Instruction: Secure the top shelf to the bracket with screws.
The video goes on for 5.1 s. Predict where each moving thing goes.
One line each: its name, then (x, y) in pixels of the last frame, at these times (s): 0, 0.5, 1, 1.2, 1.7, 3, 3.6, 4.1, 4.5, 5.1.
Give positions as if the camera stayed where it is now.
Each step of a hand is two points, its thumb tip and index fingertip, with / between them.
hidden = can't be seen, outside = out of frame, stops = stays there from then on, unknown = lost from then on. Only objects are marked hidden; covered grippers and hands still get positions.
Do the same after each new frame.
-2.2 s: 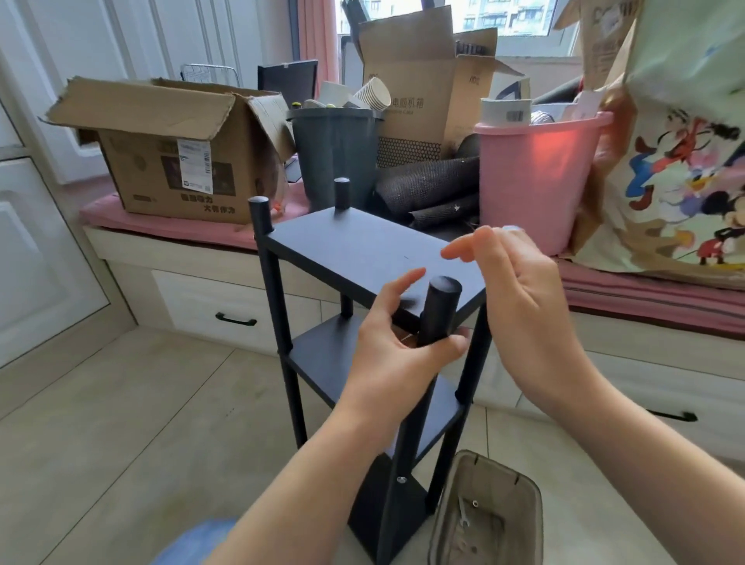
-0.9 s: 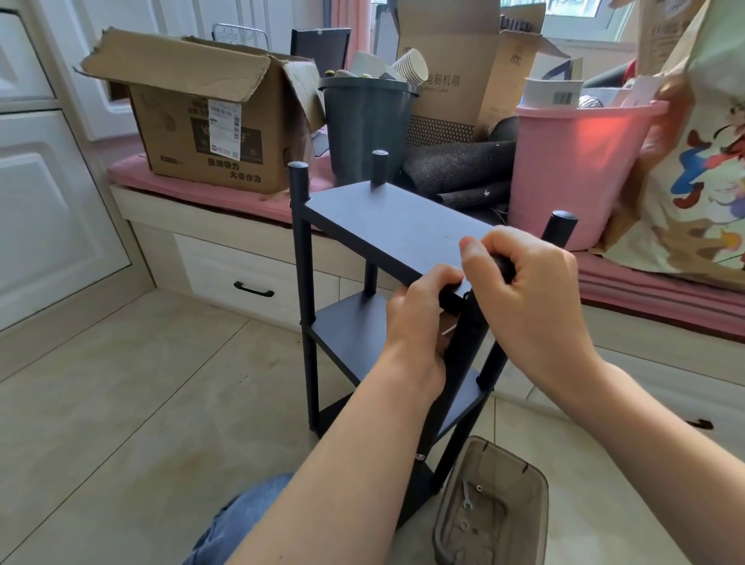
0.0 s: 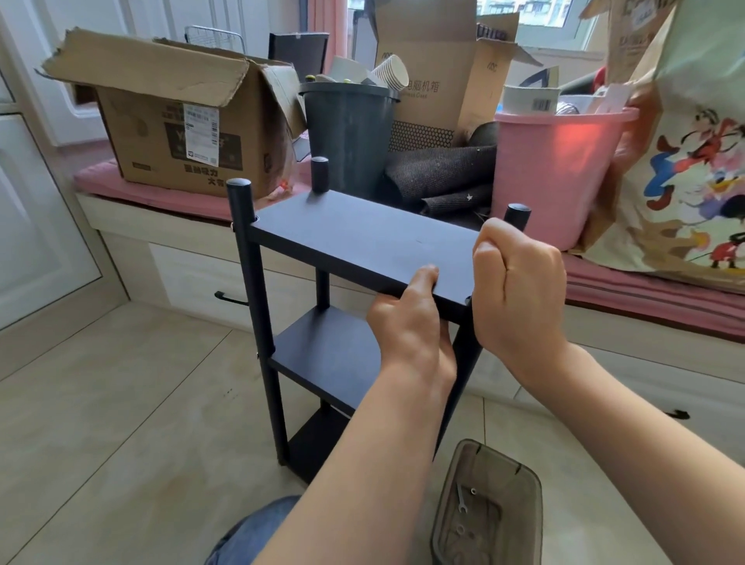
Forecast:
black three-tier shelf rack: (361, 355) (369, 355) (381, 360) (382, 361) (424, 344) (429, 352) (386, 360) stops
long silver screw: hidden hidden outside outside outside hidden (524, 408) (530, 318) (538, 327) (533, 329)
left hand: (443, 270)/(438, 260) (440, 263)/(437, 257) (440, 260)/(430, 257) (447, 266)/(459, 274) (462, 252)/(530, 307) (474, 265)/(527, 318) (484, 277)/(499, 297) (494, 279)/(495, 291) (491, 280)/(490, 289) (492, 279)/(498, 293)
right hand: (491, 242)/(489, 268) (530, 233)/(507, 280) (543, 391)/(537, 415) (533, 446)/(524, 457) (483, 523)/(482, 521) outside (521, 413)/(531, 413) (546, 335)/(556, 329) (540, 355)/(560, 348) (532, 357)/(557, 354)

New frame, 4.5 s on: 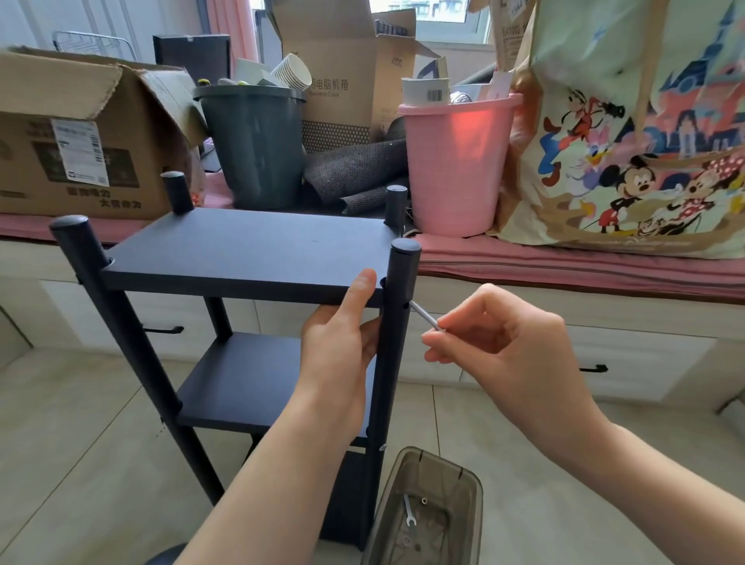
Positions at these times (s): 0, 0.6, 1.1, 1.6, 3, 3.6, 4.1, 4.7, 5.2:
long silver screw: (425, 316) (420, 319) (410, 311) stops
right hand: (424, 344)/(441, 334) (418, 347)/(438, 341) (401, 326)/(422, 322) (404, 319)/(422, 321) (399, 315)/(415, 319) (407, 320)/(416, 317) (408, 314)/(415, 317) (397, 306)/(416, 316) (400, 310)/(411, 324)

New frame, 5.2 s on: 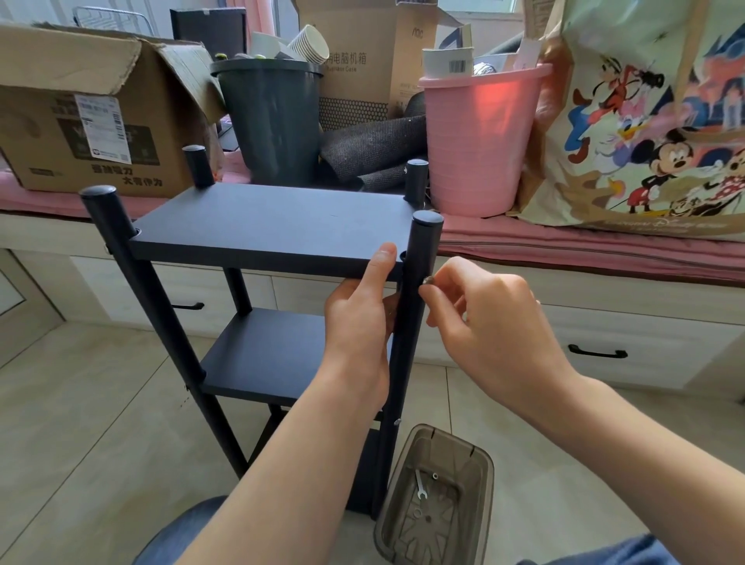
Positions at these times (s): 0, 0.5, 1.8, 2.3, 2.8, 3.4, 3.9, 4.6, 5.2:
black three-tier shelf rack: (297, 345) (297, 344) (291, 353) (291, 356) (285, 349) (297, 368) (276, 363) (271, 372) (251, 357)
long silver screw: (427, 281) hidden hidden hidden hidden hidden hidden (259, 259) (226, 227)
left hand: (395, 246)/(412, 262) (394, 245)/(411, 262) (390, 244)/(417, 264) (395, 246)/(413, 258) (361, 241)/(379, 247) (281, 251)/(322, 271) (296, 282)/(280, 220) (249, 258)/(247, 201) (217, 226)/(208, 187)
right hand: (420, 283)/(431, 298) (422, 271)/(437, 297) (427, 276)/(434, 311) (423, 280)/(433, 278) (399, 274)/(419, 284) (301, 299)/(363, 238) (284, 278)/(319, 222) (309, 229)/(301, 210) (343, 282)/(325, 296)

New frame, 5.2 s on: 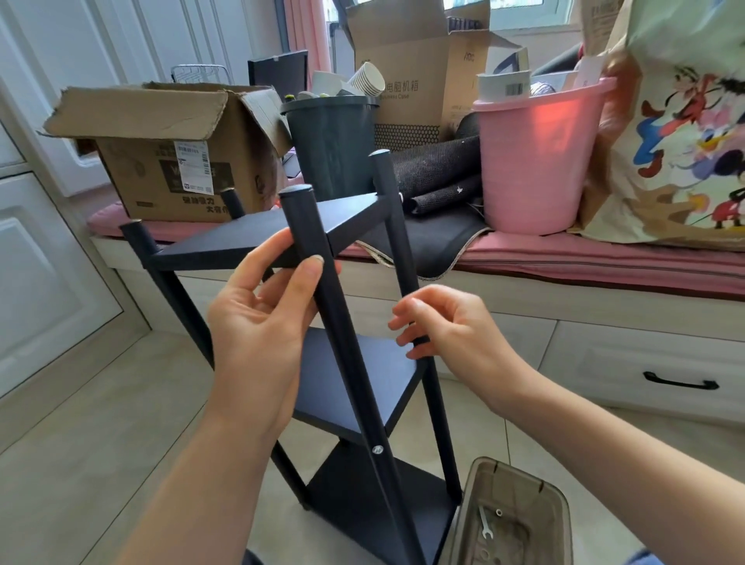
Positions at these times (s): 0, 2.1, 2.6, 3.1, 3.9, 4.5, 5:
black three-tier shelf rack: (338, 373) hidden hidden (364, 351) (306, 359) (306, 341) (305, 339)
long silver screw: (318, 259) hidden hidden (354, 261) (256, 253) (216, 232) (202, 222)
small metal nut: (498, 513) hidden hidden hidden hidden (268, 225) hidden
right hand: (410, 304)/(394, 317) (492, 515)/(488, 514) (474, 509)/(482, 514) (486, 512)/(483, 499) (362, 313)/(359, 308) (276, 238)/(264, 237) (244, 232)/(232, 223)

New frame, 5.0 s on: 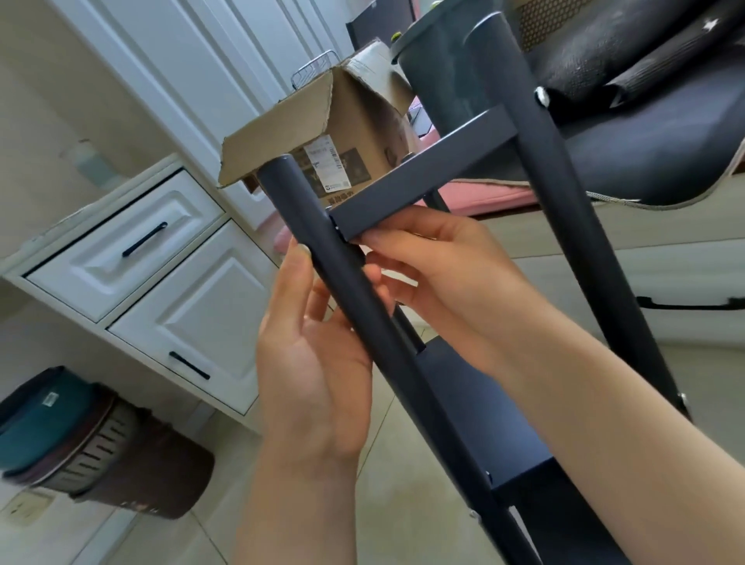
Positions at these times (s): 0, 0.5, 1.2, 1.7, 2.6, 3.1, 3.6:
left hand: (315, 249)/(347, 225) (316, 254)/(348, 237) (319, 253)/(353, 238) (317, 254)/(351, 236) (316, 260)/(364, 246) (299, 266)/(353, 255) (316, 261)/(345, 244)

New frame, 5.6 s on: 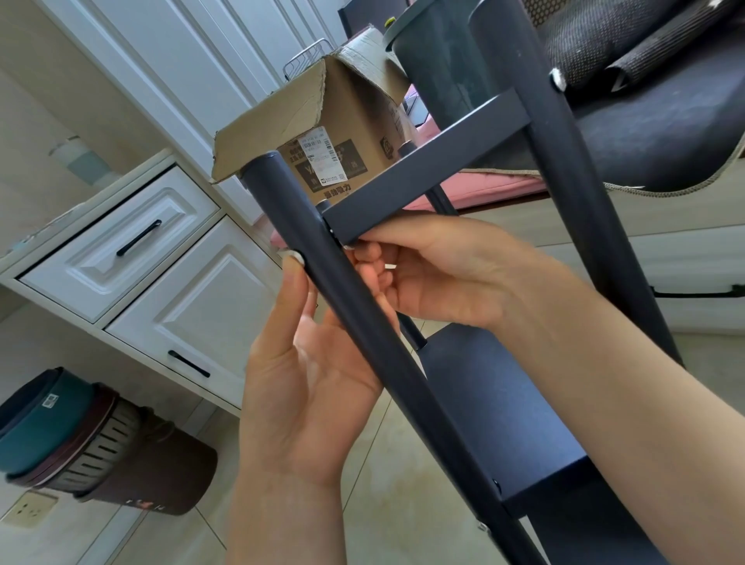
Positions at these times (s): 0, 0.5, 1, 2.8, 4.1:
black three-tier shelf rack: hidden hidden (498, 387) (526, 402) (508, 388)
right hand: (339, 235)/(355, 239) (346, 243)/(337, 238) (350, 254)/(334, 252) (372, 251)/(354, 243) (373, 240)/(364, 229)

